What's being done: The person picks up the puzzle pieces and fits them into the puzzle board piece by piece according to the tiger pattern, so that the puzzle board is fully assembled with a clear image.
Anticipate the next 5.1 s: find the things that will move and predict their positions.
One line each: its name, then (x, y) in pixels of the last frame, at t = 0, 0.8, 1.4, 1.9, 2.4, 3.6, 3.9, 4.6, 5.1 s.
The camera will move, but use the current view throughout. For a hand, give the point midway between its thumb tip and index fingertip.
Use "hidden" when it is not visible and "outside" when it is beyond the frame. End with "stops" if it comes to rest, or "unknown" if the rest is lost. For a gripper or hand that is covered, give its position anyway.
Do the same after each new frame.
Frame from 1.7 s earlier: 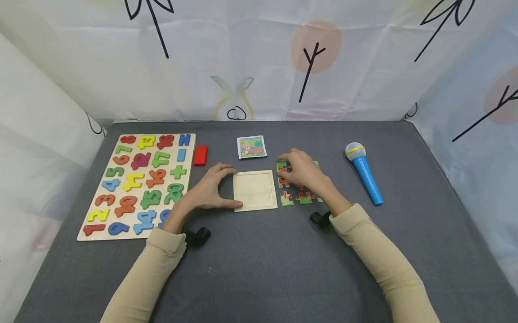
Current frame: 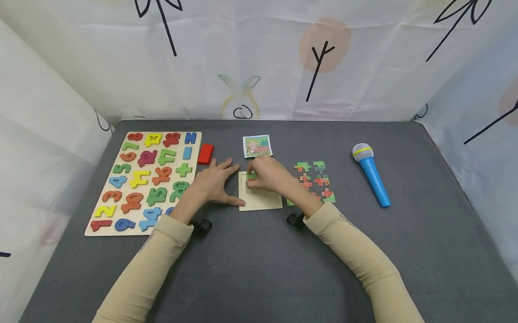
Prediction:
right hand: (247, 178) (242, 181) (243, 182) (245, 184) (247, 178) (296, 169) stops

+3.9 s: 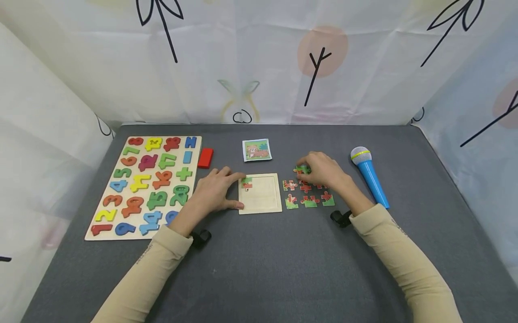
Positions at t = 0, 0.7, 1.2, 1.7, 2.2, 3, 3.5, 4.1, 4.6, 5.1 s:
green edge puzzle piece: (301, 169) (301, 169) (300, 169) (297, 168) (279, 174) (259, 181) stops
right hand: (296, 173) (297, 172) (295, 171) (292, 172) (273, 176) (253, 184) (251, 185) stops

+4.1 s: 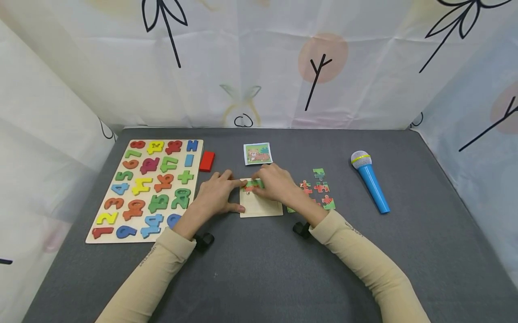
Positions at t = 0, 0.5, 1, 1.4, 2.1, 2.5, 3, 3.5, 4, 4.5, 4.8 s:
right hand: (250, 187) (251, 188) (250, 188) (249, 187) (283, 173) (299, 172) (311, 171) (313, 174) (312, 174) (310, 174) (304, 175)

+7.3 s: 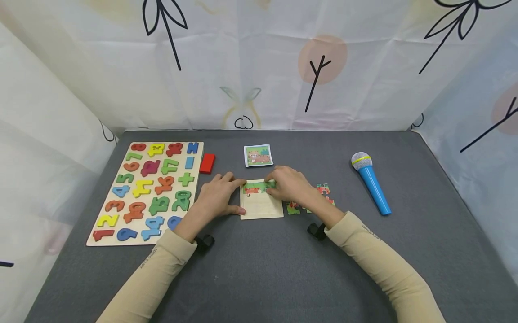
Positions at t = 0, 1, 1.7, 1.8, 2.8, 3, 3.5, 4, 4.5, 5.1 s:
tiger face puzzle piece: (291, 190) (291, 190) (291, 190) (291, 190) (290, 188) (289, 189) (281, 187) (256, 191) (247, 195) (250, 196)
right hand: (264, 189) (270, 185) (284, 188) (284, 189) (283, 191) (283, 191) (275, 190) (251, 196) (241, 201) (249, 198)

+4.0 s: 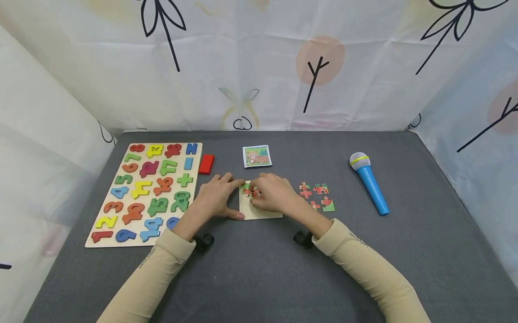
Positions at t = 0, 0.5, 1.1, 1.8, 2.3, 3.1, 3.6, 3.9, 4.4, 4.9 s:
right hand: (250, 197) (240, 201) (248, 199) (248, 201) (255, 197) (298, 193) stops

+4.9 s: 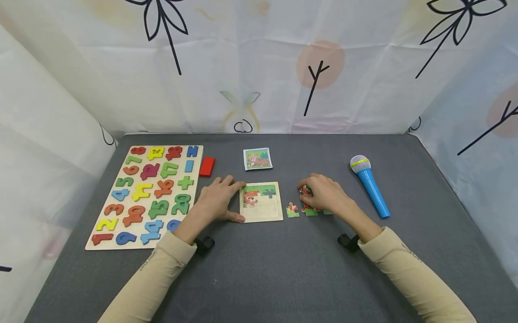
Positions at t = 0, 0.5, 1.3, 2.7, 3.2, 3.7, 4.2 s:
orange tiger body puzzle piece: (305, 191) (304, 191) (290, 189) (259, 199) stops
right hand: (299, 195) (300, 194) (283, 192) (253, 203) stops

